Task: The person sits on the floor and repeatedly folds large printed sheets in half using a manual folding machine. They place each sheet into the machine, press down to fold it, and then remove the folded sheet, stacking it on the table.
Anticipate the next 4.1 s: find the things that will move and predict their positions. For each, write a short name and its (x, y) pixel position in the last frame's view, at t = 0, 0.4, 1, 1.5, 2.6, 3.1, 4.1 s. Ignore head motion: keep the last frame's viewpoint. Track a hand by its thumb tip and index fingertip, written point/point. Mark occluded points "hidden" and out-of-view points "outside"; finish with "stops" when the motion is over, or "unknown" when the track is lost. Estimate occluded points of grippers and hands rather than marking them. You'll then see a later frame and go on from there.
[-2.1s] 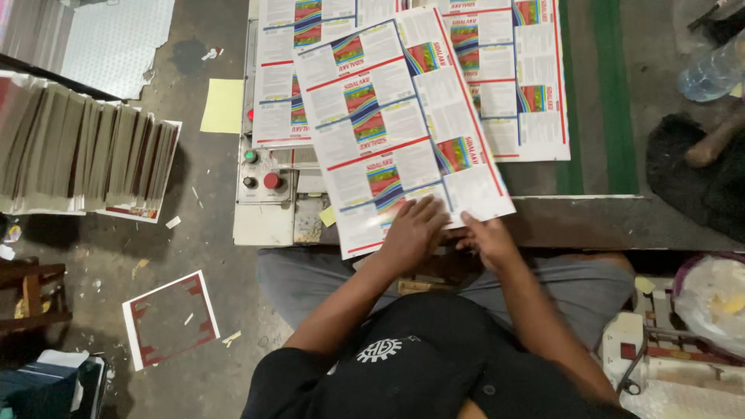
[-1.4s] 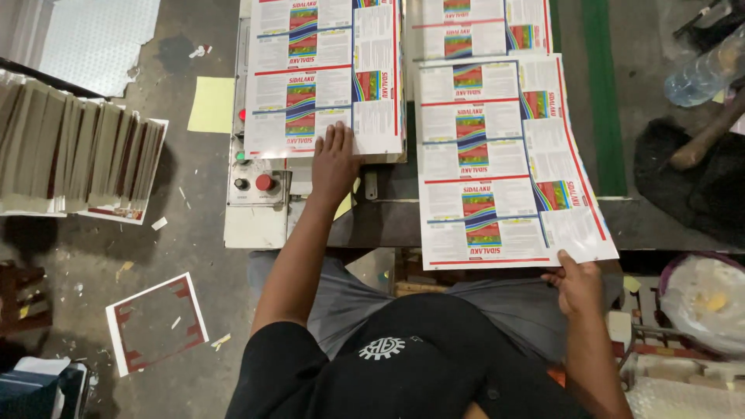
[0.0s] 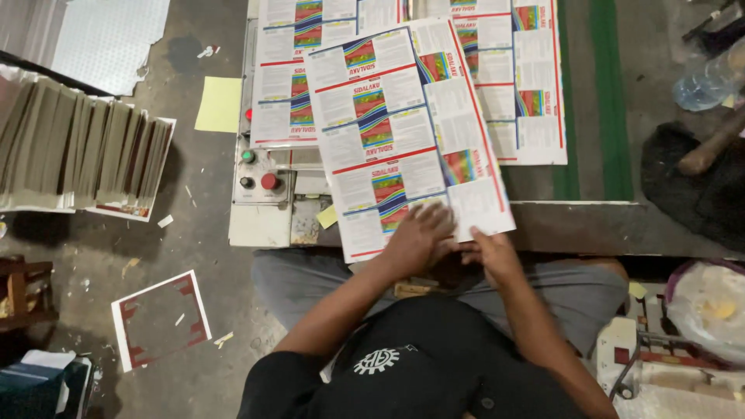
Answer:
printed label sheet: (405, 137) (472, 145) (493, 166) (485, 120) (481, 42) (481, 42) hidden
printed label sheet: (297, 49) (297, 49) (325, 87) (326, 91) (497, 157) (497, 163) (506, 58)
printed label sheet: hidden hidden hidden (255, 75) (255, 75) (328, 69) (362, 93)
left hand: (450, 239)/(450, 219) (371, 157)/(352, 130) (342, 154)/(341, 151) (354, 178)/(354, 168) (367, 167)/(346, 137) (342, 135)/(341, 141) (396, 195)/(394, 188)
right hand: (474, 228)/(464, 224) (544, 240)/(538, 234) (557, 267)/(551, 263) (542, 218)/(539, 213) (561, 254)/(557, 249) (554, 258)/(550, 252) (497, 208)/(493, 201)

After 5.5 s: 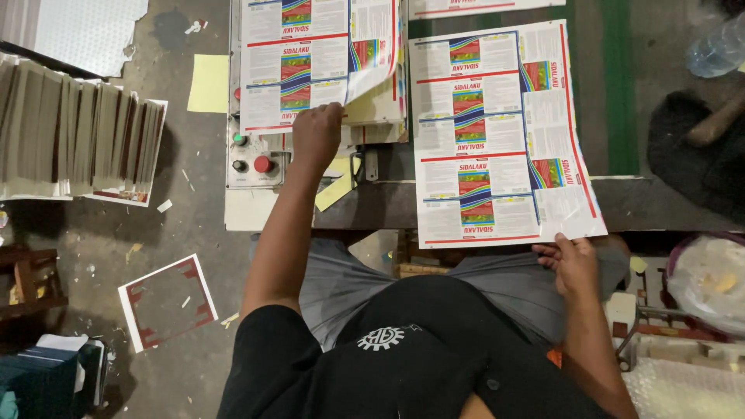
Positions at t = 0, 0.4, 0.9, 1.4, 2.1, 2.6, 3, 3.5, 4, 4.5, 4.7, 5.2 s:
printed label sheet: (501, 134) (489, 86) (513, 32) (513, 32) (513, 32) hidden hidden hidden hidden hidden hidden hidden
printed label sheet: (320, 41) (332, 65) (369, 94) (444, 121) (491, 129) (484, 75) (485, 32) (485, 32) (485, 32) hidden hidden hidden
printed label sheet: hidden (253, 49) (253, 49) (253, 49) (314, 43) (312, 41) (372, 96) (442, 110) (491, 130) (473, 91) (480, 58) (480, 58)
printed label sheet: hidden hidden hidden hidden hidden hidden (270, 52) (270, 52) (308, 58) (301, 63) (306, 73) (379, 111)
left hand: (340, 115)/(340, 119) (354, 146)/(354, 149) (420, 206)/(419, 195) (379, 140)/(376, 121) (338, 119)/(342, 117) (336, 115)/(337, 114) (432, 203)/(440, 190) (368, 130)/(366, 114) (344, 139)/(345, 129) (351, 136)/(348, 138) (362, 145)/(361, 140) (454, 211)/(455, 194)
right hand: (559, 234)/(553, 229) (540, 176)/(535, 171) (468, 207)/(462, 196) (527, 209)/(521, 202) (553, 224)/(551, 217) (540, 180)/(541, 173) (470, 202)/(465, 194) (531, 205)/(527, 198) (562, 227)/(558, 221) (542, 172)/(540, 166) (536, 175)/(537, 167) (473, 195)/(464, 193)

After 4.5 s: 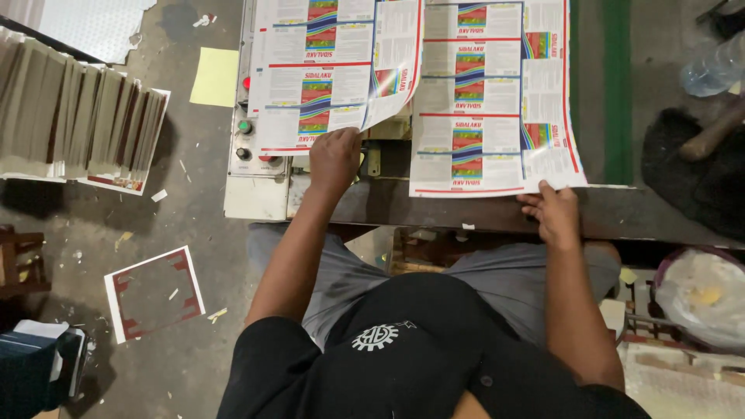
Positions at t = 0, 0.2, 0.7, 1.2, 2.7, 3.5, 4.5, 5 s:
printed label sheet: (495, 93) (507, 61) (507, 61) (507, 61) hidden hidden hidden hidden
printed label sheet: (338, 52) (347, 61) (408, 105) (489, 123) (517, 35) (517, 35) hidden hidden
printed label sheet: hidden (276, 41) (276, 41) (276, 41) (368, 80) (485, 127) (494, 69) outside
printed label sheet: hidden hidden hidden hidden (275, 45) (275, 45) (330, 39) (374, 55)
left hand: (360, 136)/(356, 137) (370, 144)/(369, 140) (457, 216)/(459, 199) (379, 130)/(358, 98) (420, 196)/(423, 183) (383, 124)/(366, 90) (357, 125)/(357, 109) (411, 170)/(413, 155)
right hand: (542, 182)/(540, 177) (536, 185)/(537, 177) (475, 201)/(466, 199) (545, 224)/(539, 218) (489, 208)/(486, 195) (554, 229)/(550, 223) (551, 159)/(548, 153) (481, 190)/(477, 180)

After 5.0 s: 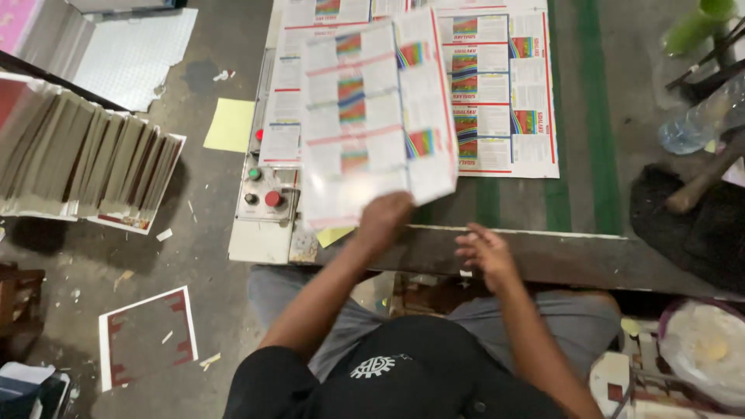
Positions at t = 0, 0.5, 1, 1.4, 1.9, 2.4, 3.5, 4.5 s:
printed label sheet: (375, 116) (455, 161) (497, 183) (487, 151) (507, 110) (507, 110) hidden hidden
printed label sheet: (285, 81) (285, 81) (340, 92) (341, 95) (386, 136) (447, 167) (488, 152) (516, 102)
printed label sheet: hidden hidden hidden hidden (315, 100) (315, 100) (362, 120) (435, 174)
left hand: (407, 215)/(409, 201) (395, 191)/(393, 179) (358, 176)/(358, 161) (357, 167)/(356, 169) (423, 236)/(426, 224) (390, 186)/(391, 176) (371, 182)/(369, 187) (397, 202)/(398, 196)
right hand: (474, 236)/(470, 226) (514, 242)/(509, 239) (551, 275)/(547, 268) (532, 233)/(530, 225) (481, 248)/(478, 238) (521, 259)/(517, 254) (535, 238)/(532, 233) (518, 261)/(513, 254)

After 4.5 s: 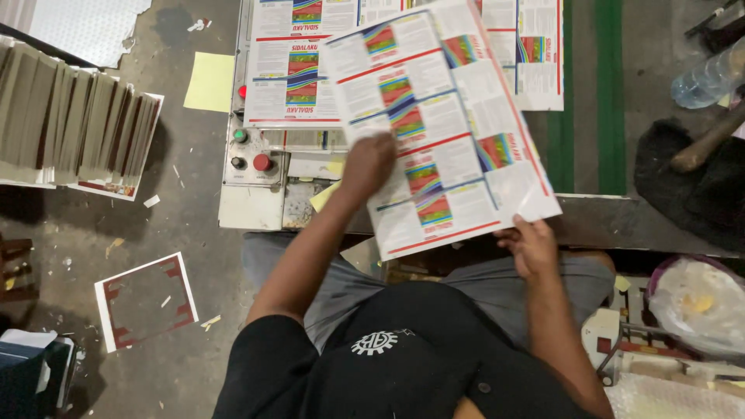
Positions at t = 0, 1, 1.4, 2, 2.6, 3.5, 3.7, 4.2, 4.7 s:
printed label sheet: (436, 126) (491, 115) (485, 57) (485, 57) (485, 57) hidden hidden hidden hidden
printed label sheet: (300, 44) (326, 47) (307, 40) (399, 111) (500, 139) (510, 70) stops
printed label sheet: hidden hidden (366, 69) (366, 69) (328, 52) (371, 92) (401, 109) (478, 119) (517, 139)
printed label sheet: hidden hidden hidden hidden hidden (268, 46) (268, 46) (268, 46) (314, 55)
left hand: (392, 158)/(393, 152) (348, 102)/(349, 104) (326, 79)/(326, 79) (428, 193)/(429, 183) (347, 134)/(351, 117) (411, 186)/(410, 180) (450, 224)/(447, 211) (382, 107)/(366, 77) (357, 109)/(356, 106)
right hand: (517, 217)/(512, 210) (532, 202)/(529, 195) (525, 207)/(529, 194) (484, 202)/(478, 196) (560, 245)/(557, 238) (502, 212)/(500, 201) (466, 214)/(459, 204) (550, 215)/(553, 204) (576, 242)/(576, 230)

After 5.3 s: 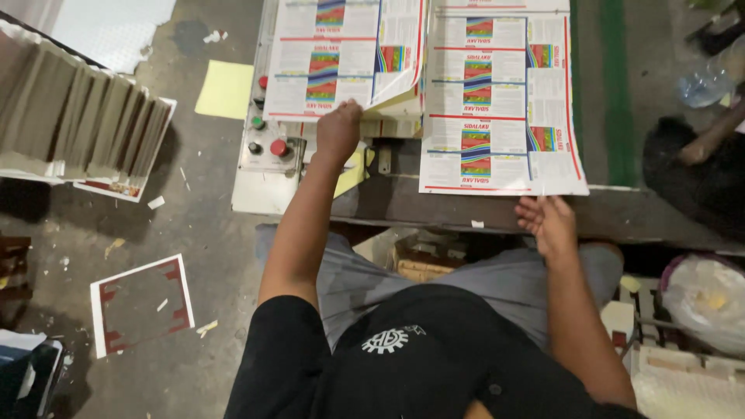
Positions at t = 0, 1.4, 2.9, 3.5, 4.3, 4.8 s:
printed label sheet: (501, 99) outside hidden hidden hidden hidden
printed label sheet: (347, 41) (521, 156) outside outside hidden hidden
printed label sheet: hidden (340, 17) (410, 115) (496, 135) (504, 89) outside
printed label sheet: hidden hidden outside outside (343, 39) (339, 11)
left hand: (354, 111)/(356, 112) (380, 123)/(357, 86) (431, 219)/(437, 206) (378, 114)/(363, 85) (356, 117)/(353, 116) (357, 109)/(359, 99)
right hand: (541, 197)/(539, 189) (575, 246)/(577, 238) (460, 215)/(453, 204) (548, 225)/(547, 217) (541, 181)/(536, 175) (501, 202)/(496, 190)

